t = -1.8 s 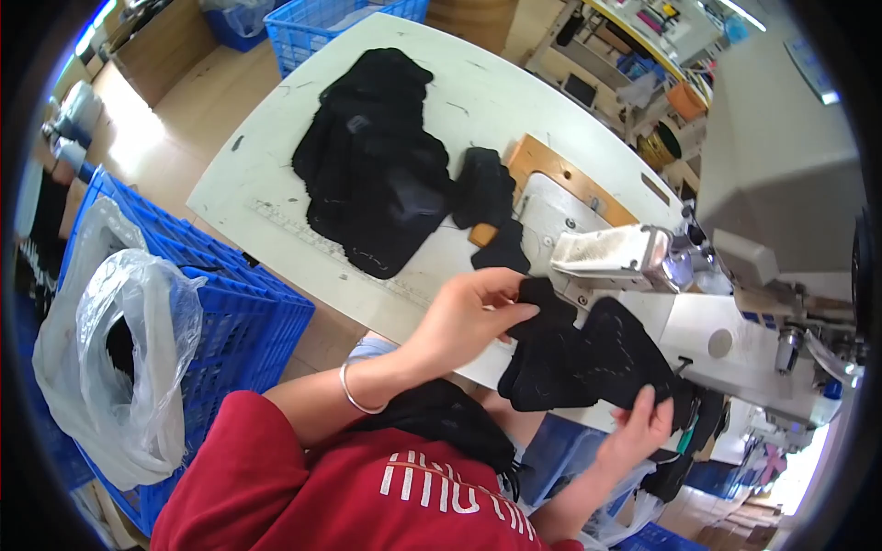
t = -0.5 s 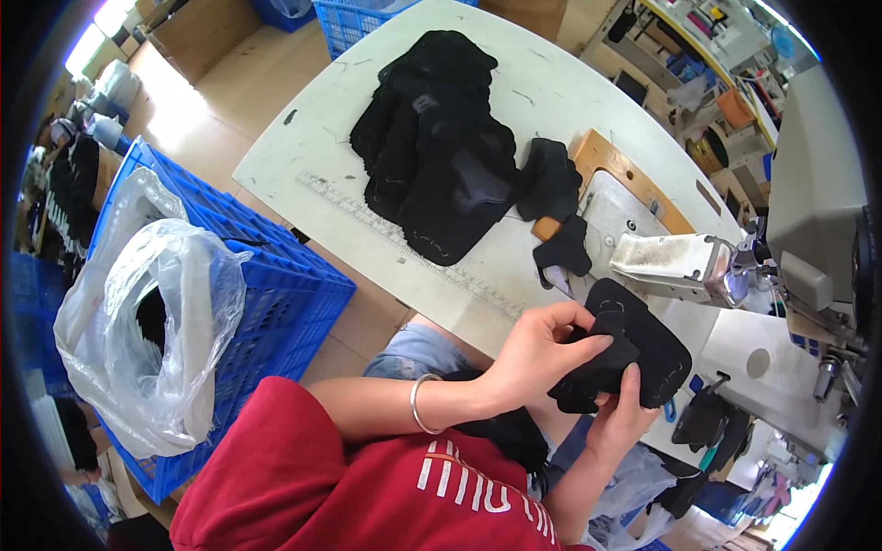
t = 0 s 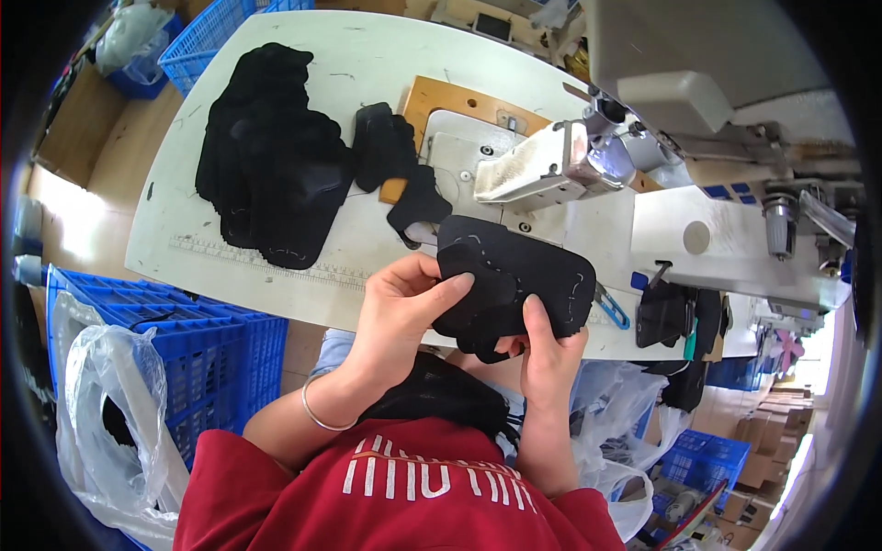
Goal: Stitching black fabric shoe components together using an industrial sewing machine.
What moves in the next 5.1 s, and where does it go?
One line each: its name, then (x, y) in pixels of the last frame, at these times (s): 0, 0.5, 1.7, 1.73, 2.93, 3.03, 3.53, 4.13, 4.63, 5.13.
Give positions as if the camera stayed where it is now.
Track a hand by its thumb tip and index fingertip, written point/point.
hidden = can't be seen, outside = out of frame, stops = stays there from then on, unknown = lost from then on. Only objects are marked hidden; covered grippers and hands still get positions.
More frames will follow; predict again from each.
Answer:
black fabric shoe panel: (521, 275) (533, 282) (540, 284) (541, 283) (559, 181) (558, 178) (563, 178) (560, 175) (558, 174) (556, 165)
small black shoe overlay patch: (481, 291) (495, 295) (503, 293) (506, 292) (549, 155) (549, 151) (550, 159) (542, 157) stops
left hand: (465, 278)/(463, 278) (484, 281)/(481, 282) (503, 283)/(498, 263) (504, 282)/(500, 263) (557, 151)/(509, 146) (556, 147)/(515, 145) (561, 144)/(550, 142) (559, 140)/(547, 143) (559, 140)/(553, 140) (558, 140)/(538, 140)
right hand: (532, 299)/(525, 286) (544, 304)/(534, 290) (538, 305)/(550, 282) (542, 306)/(557, 280) (587, 221)/(598, 189) (587, 217)/(600, 185) (584, 215)/(598, 183) (586, 212)/(600, 181) (593, 208)/(602, 176) (629, 210)/(664, 187)

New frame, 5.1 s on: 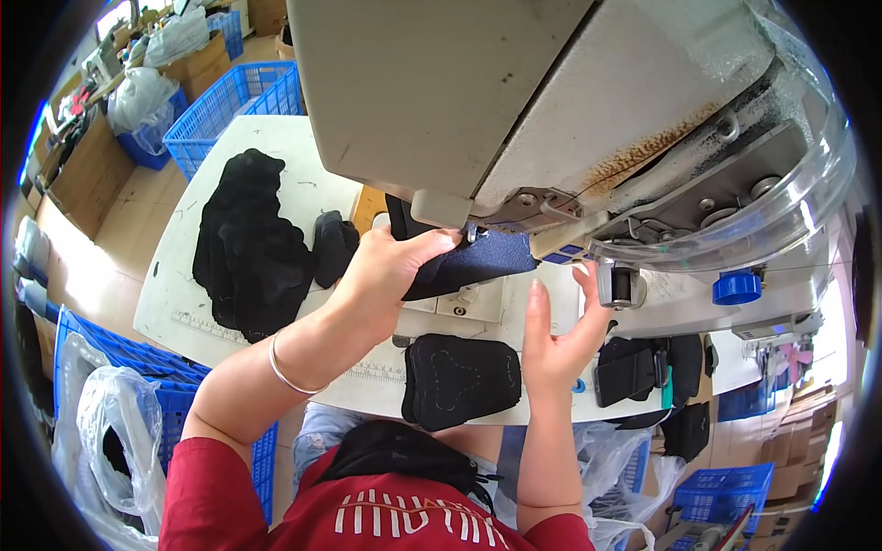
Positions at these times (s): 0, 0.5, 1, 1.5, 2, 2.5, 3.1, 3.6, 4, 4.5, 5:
black fabric shoe panel: (458, 256) (445, 258) (440, 262) (444, 265) (449, 264) (445, 263) (445, 256) (446, 245) stops
small black shoe overlay patch: (438, 251) (443, 263) (449, 270) (451, 268) (453, 266) (452, 268) (453, 260) (457, 251) (459, 245) stops
left hand: (451, 235)/(443, 236) (449, 239)/(452, 232) (457, 248)/(458, 248) (424, 240)/(435, 255) (425, 241)/(430, 273) (421, 242)/(426, 270) (424, 230)/(433, 252) (438, 247)/(439, 282) (452, 247)/(436, 276) (453, 228)/(442, 241) (448, 223)/(441, 238)
right hand: (531, 283)/(560, 255) (463, 284)/(470, 293) (488, 275)/(479, 289) (483, 295)/(469, 309) (486, 298)/(474, 315) (479, 296)/(481, 330) (489, 281)/(479, 304) (477, 269)/(462, 289) (468, 272)/(452, 301) (424, 392)/(419, 398) (425, 424)/(418, 429)

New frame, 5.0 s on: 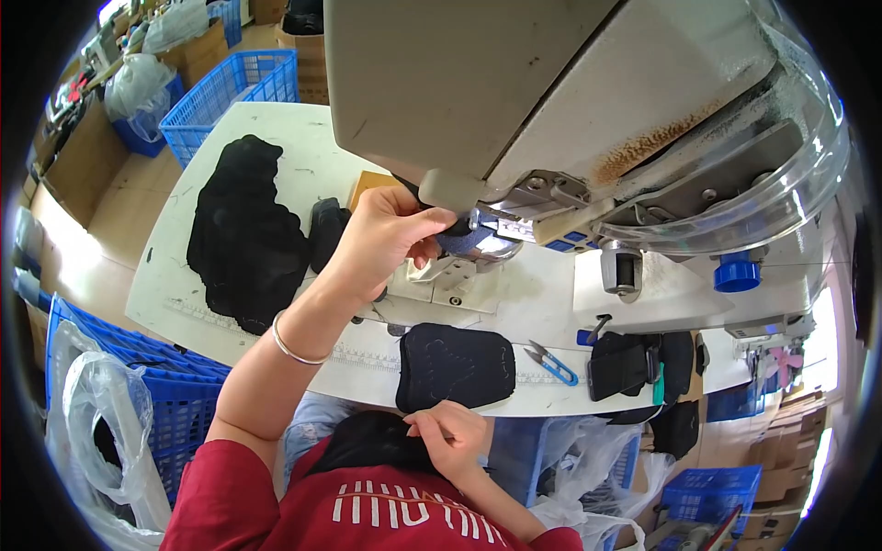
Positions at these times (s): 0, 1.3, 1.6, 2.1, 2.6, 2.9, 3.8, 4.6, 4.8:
black fabric shoe panel: (448, 227) (418, 219) (417, 216) (410, 229) (410, 236) (412, 250) (422, 256) stops
small black shoe overlay patch: (455, 229) (436, 222) (435, 220) (433, 233) (433, 240) (435, 245) (443, 252) stops
left hand: (448, 210)/(440, 225) (403, 209)/(411, 220) (402, 216)/(413, 228) (412, 239)/(424, 245) (419, 250)/(428, 250) (433, 273)/(443, 269) (460, 279)/(461, 294) (450, 284)/(452, 295) (454, 284)/(456, 293)
right hand: (420, 414)/(412, 419) (459, 290)/(469, 244) (460, 287)/(472, 243) (479, 278)/(486, 239) (493, 271)/(489, 238) (506, 277)/(496, 235) (494, 289)/(478, 300) (477, 293)/(470, 297) (481, 290)/(475, 296)

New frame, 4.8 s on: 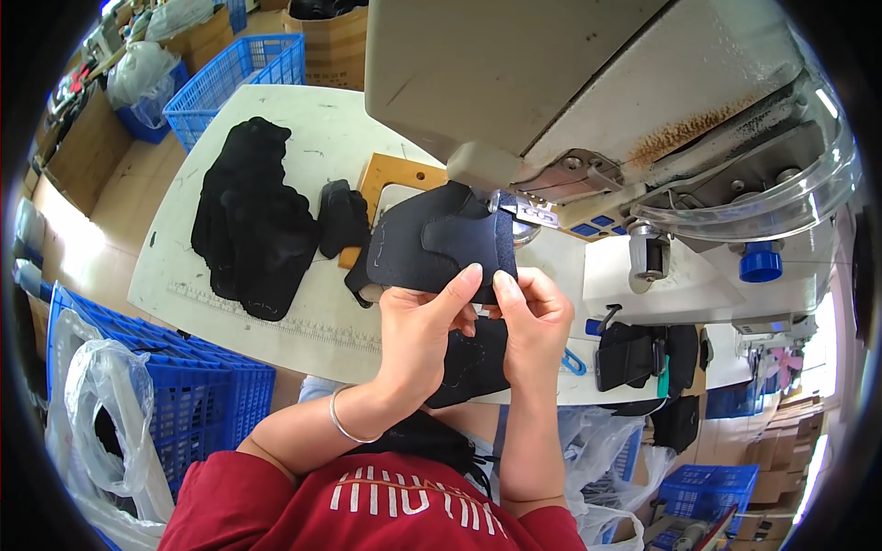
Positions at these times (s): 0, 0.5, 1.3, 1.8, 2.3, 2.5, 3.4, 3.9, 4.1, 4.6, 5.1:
black fabric shoe panel: (441, 240) (440, 228) (435, 198) (435, 186) (427, 186) (415, 214) (429, 229) (441, 243) (448, 249) (459, 259) (480, 258)
small black shoe overlay patch: (463, 238) (464, 225) (465, 200) (465, 188) (457, 186) (439, 189) (443, 195) (440, 213) (439, 221) (447, 241) (460, 242)
left hand: (473, 268)/(474, 278) (474, 251)/(478, 263) (474, 214)/(470, 228) (470, 206)/(477, 220) (470, 206)/(478, 202) (473, 231)/(468, 213) (445, 200)/(444, 187) (449, 220)/(450, 223) (448, 227)/(455, 223) (467, 257)/(471, 242) (483, 263)/(490, 247)
right hand: (499, 275)/(493, 282) (503, 259)/(496, 266) (491, 253)/(486, 261) (455, 342)/(455, 350) (455, 359)/(452, 365) (464, 351)/(458, 357) (484, 259)/(493, 227) (494, 259)/(502, 232) (493, 266)/(504, 238) (520, 259)/(521, 235) (570, 243)/(559, 235)

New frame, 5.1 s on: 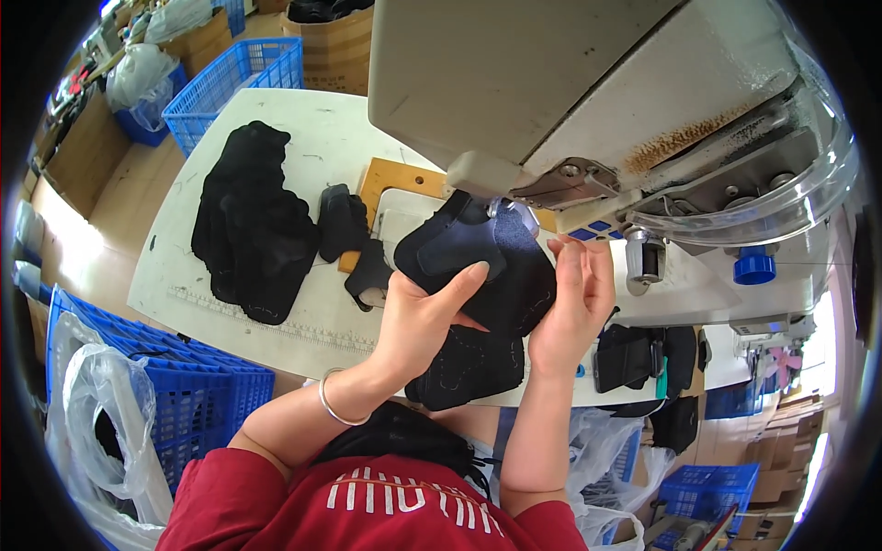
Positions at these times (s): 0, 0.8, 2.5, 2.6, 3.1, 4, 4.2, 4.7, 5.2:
black fabric shoe panel: (478, 262) (481, 252) (474, 231) (469, 229) (471, 222) (470, 223) (471, 217) stops
small black shoe overlay patch: (459, 247) (461, 231) (454, 190) (450, 189) (445, 190) (444, 207) stops
left hand: (481, 267)/(488, 251) (488, 247)/(492, 239) (464, 198)/(472, 200) (465, 199)/(474, 200) (466, 212)/(470, 205) (468, 220)/(468, 229) (469, 226)/(467, 234) (474, 221)/(474, 222) (472, 223)/(467, 230)
right hand: (567, 246)/(557, 239) (554, 247)/(582, 226) (505, 255)/(506, 242) (509, 253)/(510, 239) (503, 263)/(508, 244) (522, 256)/(521, 235) (529, 249)/(526, 231) (561, 238)/(543, 234) (583, 252)/(567, 244)

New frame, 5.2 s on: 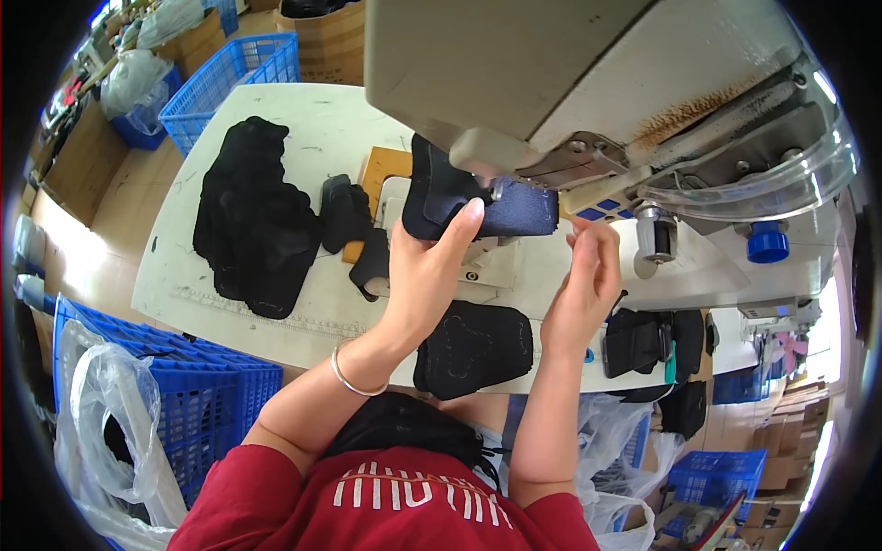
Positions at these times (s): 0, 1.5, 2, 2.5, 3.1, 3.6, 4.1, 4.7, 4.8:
black fabric shoe panel: (477, 197) (272, 248) stops
small black shoe overlay patch: (451, 190) (275, 228) stops
black fabric shoe panel: (474, 349) (456, 306) (478, 312) (479, 314) (478, 318) (480, 324) (484, 315) (490, 216) (495, 212)
small black shoe overlay patch: (371, 262) (437, 320) (443, 321) (445, 322) (444, 326) (446, 330) (450, 320) (463, 199) (467, 197)
left hand: (478, 208)/(473, 215) (434, 312)/(432, 317) (432, 311)/(434, 308) (433, 314)/(432, 315) (437, 310)/(436, 288) (441, 319)/(446, 315) (462, 318)/(466, 309) (469, 204)/(457, 207) (476, 197)/(464, 202)
right hand: (592, 236)/(575, 228) (524, 312)/(522, 307) (483, 332)/(482, 331) (479, 333)/(478, 330) (481, 329)/(483, 325) (478, 342)/(486, 321) (483, 327)/(490, 305) (504, 267)/(544, 239) (506, 257)/(527, 226)

